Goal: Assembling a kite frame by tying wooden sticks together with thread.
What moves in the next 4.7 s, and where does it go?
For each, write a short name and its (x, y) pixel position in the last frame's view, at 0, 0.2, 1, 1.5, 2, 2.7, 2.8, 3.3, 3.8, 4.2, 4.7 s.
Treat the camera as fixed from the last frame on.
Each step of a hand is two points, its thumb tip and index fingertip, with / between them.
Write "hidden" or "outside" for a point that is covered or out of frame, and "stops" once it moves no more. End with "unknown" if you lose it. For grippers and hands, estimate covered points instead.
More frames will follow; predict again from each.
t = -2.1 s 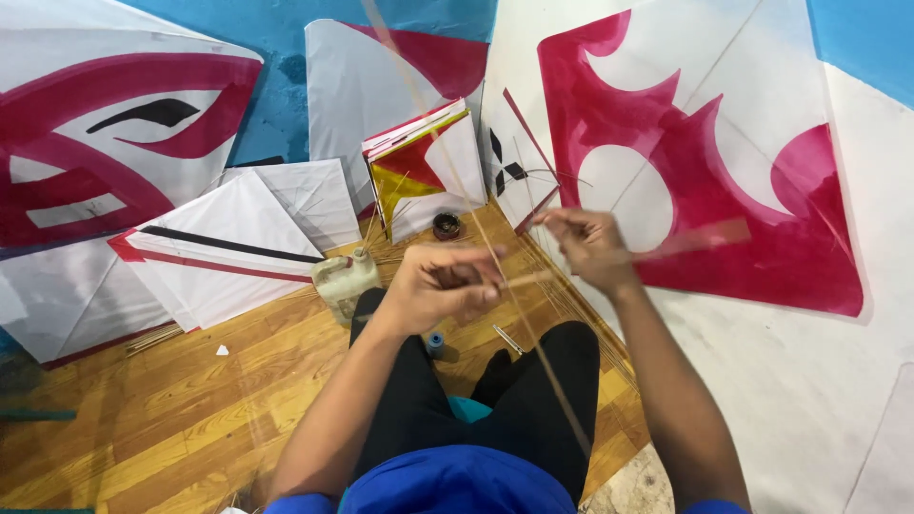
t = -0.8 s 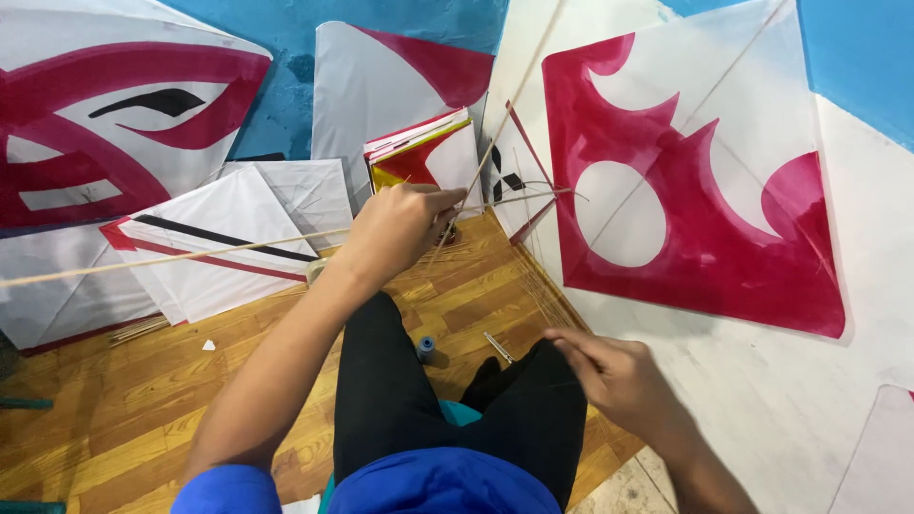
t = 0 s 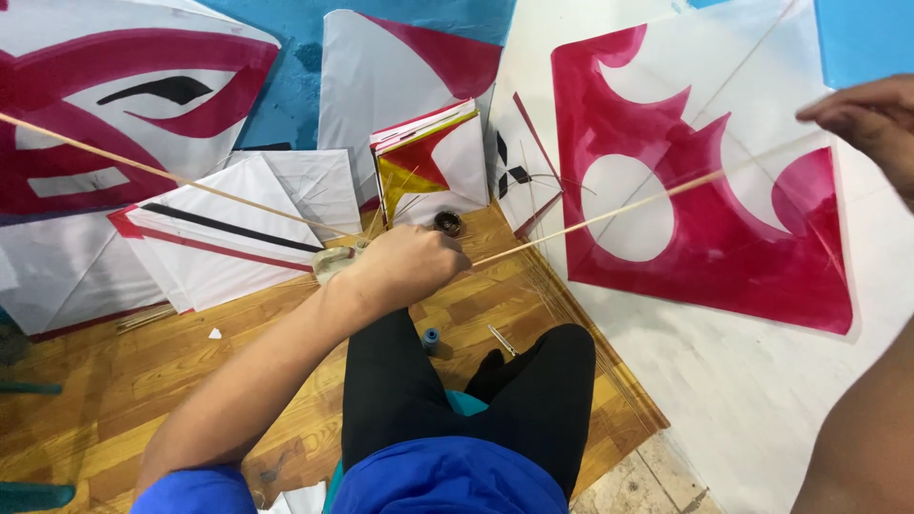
crossed wooden sticks (kite frame): (446, 268) (449, 270) (511, 297) (461, 169) (410, 158) (435, 252) (439, 255) (474, 271) (426, 209) (466, 223) (492, 247)
left hand: (451, 259)/(446, 265) (450, 263)/(459, 269) (527, 313)/(535, 313) (458, 184)/(457, 161) (397, 168)/(401, 155) (431, 258)/(425, 250) (439, 265)/(433, 255) (472, 278)/(474, 268) (429, 215)/(429, 208) (463, 228)/(462, 223) (484, 250)/(492, 246)
right hand: (834, 112)/(814, 118) (837, 121)/(826, 128) (607, 153)/(603, 154) (556, 309)/(548, 313) (678, 413)/(666, 408) (807, 173)/(795, 161) (788, 103)/(785, 99) (630, 119)/(626, 118) (615, 250)/(614, 247) (544, 351)/(541, 329) (473, 307)/(470, 287)

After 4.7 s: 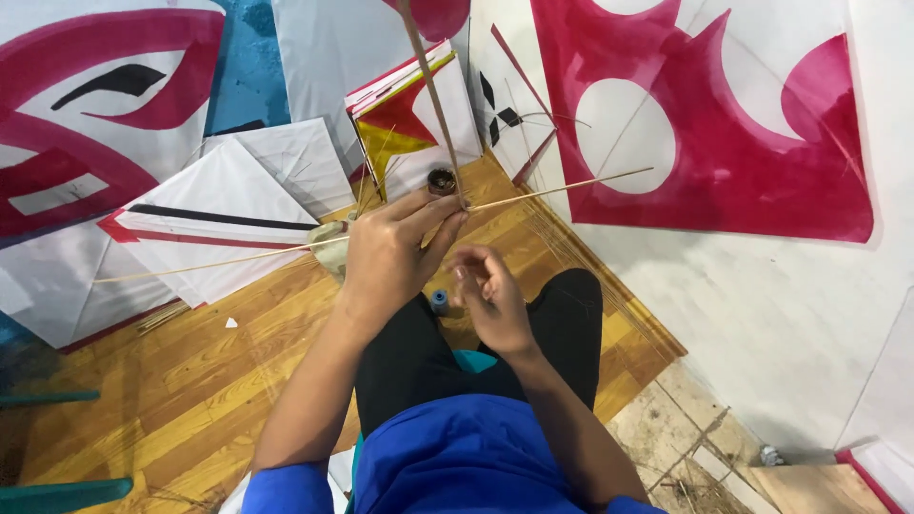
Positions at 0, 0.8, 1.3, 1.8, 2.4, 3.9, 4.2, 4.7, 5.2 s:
crossed wooden sticks (kite frame): (466, 208) (449, 235) (460, 259) (484, 290) (485, 244) (373, 172) (379, 189) (464, 227) (478, 289)
thin thread: (466, 246) hidden hidden (510, 241) (480, 267) hidden hidden (476, 245) (484, 281)
left hand: (457, 213)/(465, 207) (441, 235)/(436, 238) (456, 260)/(446, 265) (474, 297)/(474, 292) (472, 250)/(479, 247) (363, 182)/(364, 166) (363, 194)/(369, 182) (455, 233)/(459, 226) (469, 292)/(474, 286)
right hand: (461, 272)/(457, 252) (551, 242)/(545, 241) (545, 239)/(529, 256) (540, 190)/(524, 197) (488, 240)/(485, 237) (676, 252)/(676, 244) (780, 241)/(788, 231) (481, 272)/(490, 233) (490, 268)/(484, 265)

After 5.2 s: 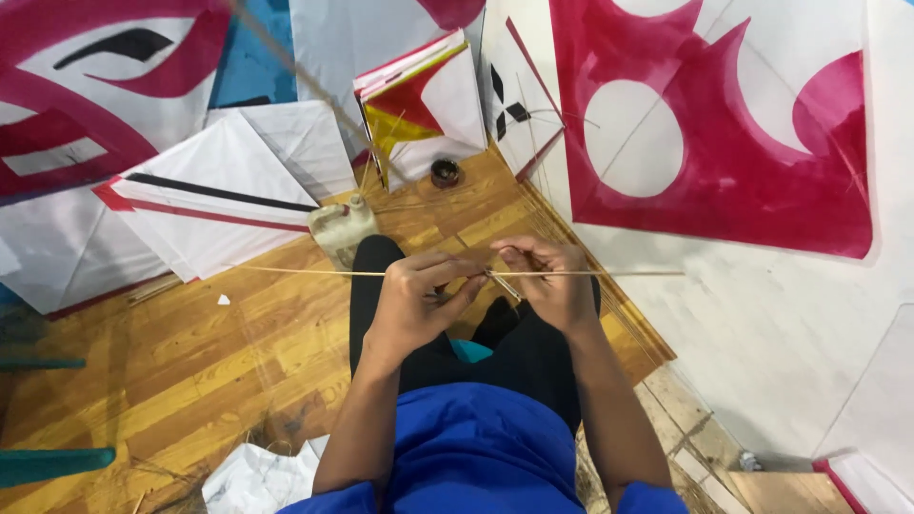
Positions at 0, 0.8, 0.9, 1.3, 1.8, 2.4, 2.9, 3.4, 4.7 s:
crossed wooden sticks (kite frame): (487, 273) (488, 259) (487, 256) (494, 238) (483, 246) (479, 252) (467, 256) (502, 255) (469, 234)
thin thread: (493, 266) (496, 272) (495, 273) (503, 278) (525, 233) hidden hidden hidden (554, 225)
left hand: (478, 275)/(484, 269) (480, 261)/(485, 255) (479, 259)/(483, 253) (482, 240)/(488, 238) (472, 240)/(466, 251) (474, 247)/(463, 257) (449, 259)/(453, 253) (500, 258)/(503, 255) (468, 234)/(459, 237)
right hand: (500, 252)/(493, 249) (501, 283)/(498, 279) (499, 290)/(496, 287) (508, 287)/(504, 288) (550, 224)/(553, 224) (548, 206)/(546, 201) (611, 200)/(612, 190) (495, 184)/(507, 191) (604, 217)/(598, 215)

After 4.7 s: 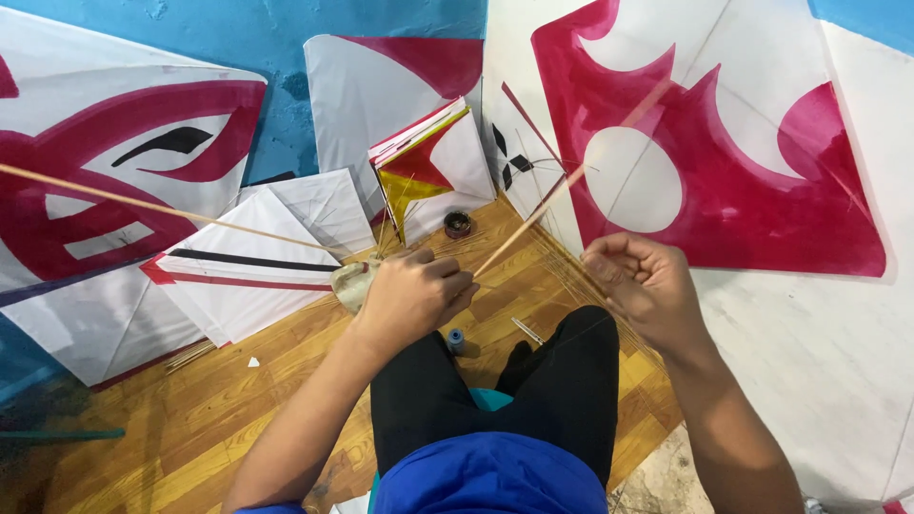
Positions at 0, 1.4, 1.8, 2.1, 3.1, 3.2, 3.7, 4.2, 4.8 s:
crossed wooden sticks (kite frame): (468, 281) (450, 220) (385, 221) (358, 190) (392, 207) (399, 213) (409, 216) (389, 226) (441, 187)
thin thread: (543, 268) (492, 272) (494, 256) (502, 255) (523, 253) (530, 256) (538, 259) hidden hidden
left hand: (468, 282)/(460, 285) (445, 229)/(450, 225) (383, 228)/(387, 223) (354, 201)/(358, 186) (389, 215)/(375, 213) (396, 222)/(379, 210) (404, 223)/(394, 202) (389, 236)/(381, 213) (440, 204)/(432, 184)
right hand: (587, 258)/(582, 256) (521, 306)/(519, 303) (600, 287)/(593, 288) (582, 340)/(574, 344) (663, 317)/(650, 301) (676, 313)/(664, 296) (677, 311)/(671, 302) (684, 295)/(670, 293) (684, 372)/(673, 365)

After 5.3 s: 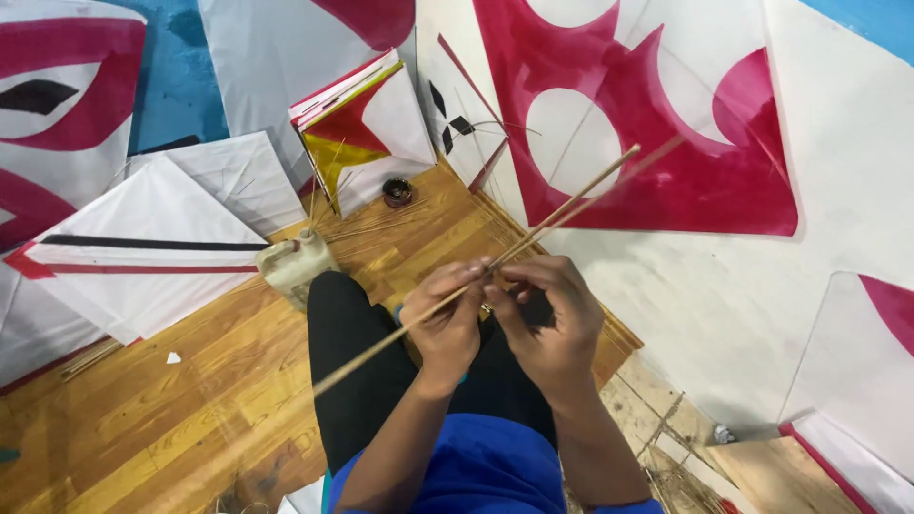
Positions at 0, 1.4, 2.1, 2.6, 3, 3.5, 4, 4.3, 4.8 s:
crossed wooden sticks (kite frame): (488, 268) (474, 265) (483, 270) (475, 272) (474, 271) (467, 271) (478, 280) stops
thin thread: (487, 283) (475, 285) (482, 292) (474, 283) (476, 281) (473, 295) (477, 290) (480, 294) (478, 286)
left hand: (487, 271)/(478, 266) (470, 268)/(462, 268) (481, 274)/(476, 275) (473, 274)/(470, 274) (473, 275)/(468, 275) (467, 272)/(461, 272) (479, 280)/(473, 280) stops
right hand: (486, 282)/(504, 266) (482, 290)/(476, 284) (489, 299)/(492, 294) (471, 293)/(473, 291) (480, 281)/(486, 276) (482, 304)/(479, 300) (480, 292)/(482, 289) (477, 301)/(483, 296) (472, 290)/(483, 286)

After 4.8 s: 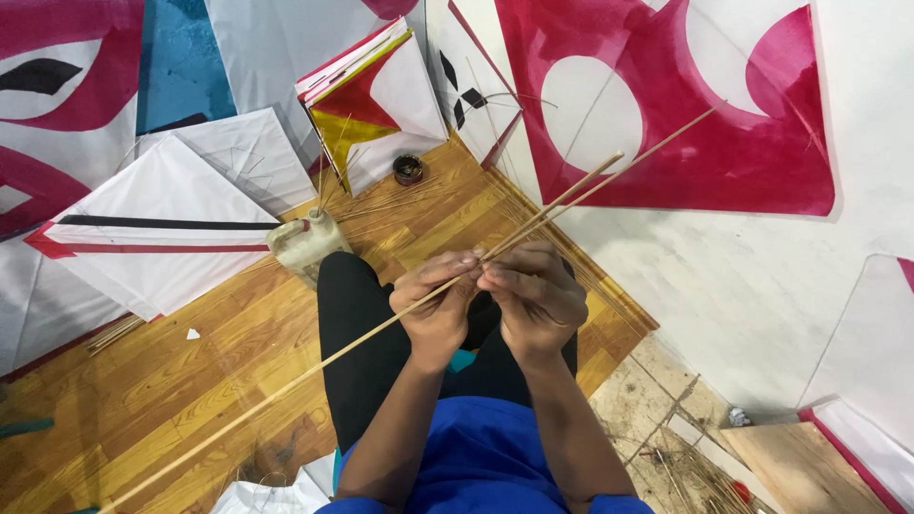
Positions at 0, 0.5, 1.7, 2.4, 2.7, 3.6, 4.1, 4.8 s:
thin thread: (481, 271) (479, 265) (484, 261) (486, 265) (485, 270) (491, 272) (501, 270) (498, 270)
left hand: (479, 263)/(474, 262) (475, 259)/(469, 257) (484, 256)/(478, 250) (477, 261)/(477, 260) (475, 261)/(470, 274) (484, 268)/(487, 269) (492, 267)/(498, 260) (484, 264)/(490, 257)
right hand: (476, 276)/(487, 272) (484, 265)/(522, 265) (489, 257)/(487, 254) (486, 265)/(482, 264) (485, 268)/(481, 268) (492, 271)/(499, 264) (504, 267)/(506, 268) (503, 273)/(515, 266)

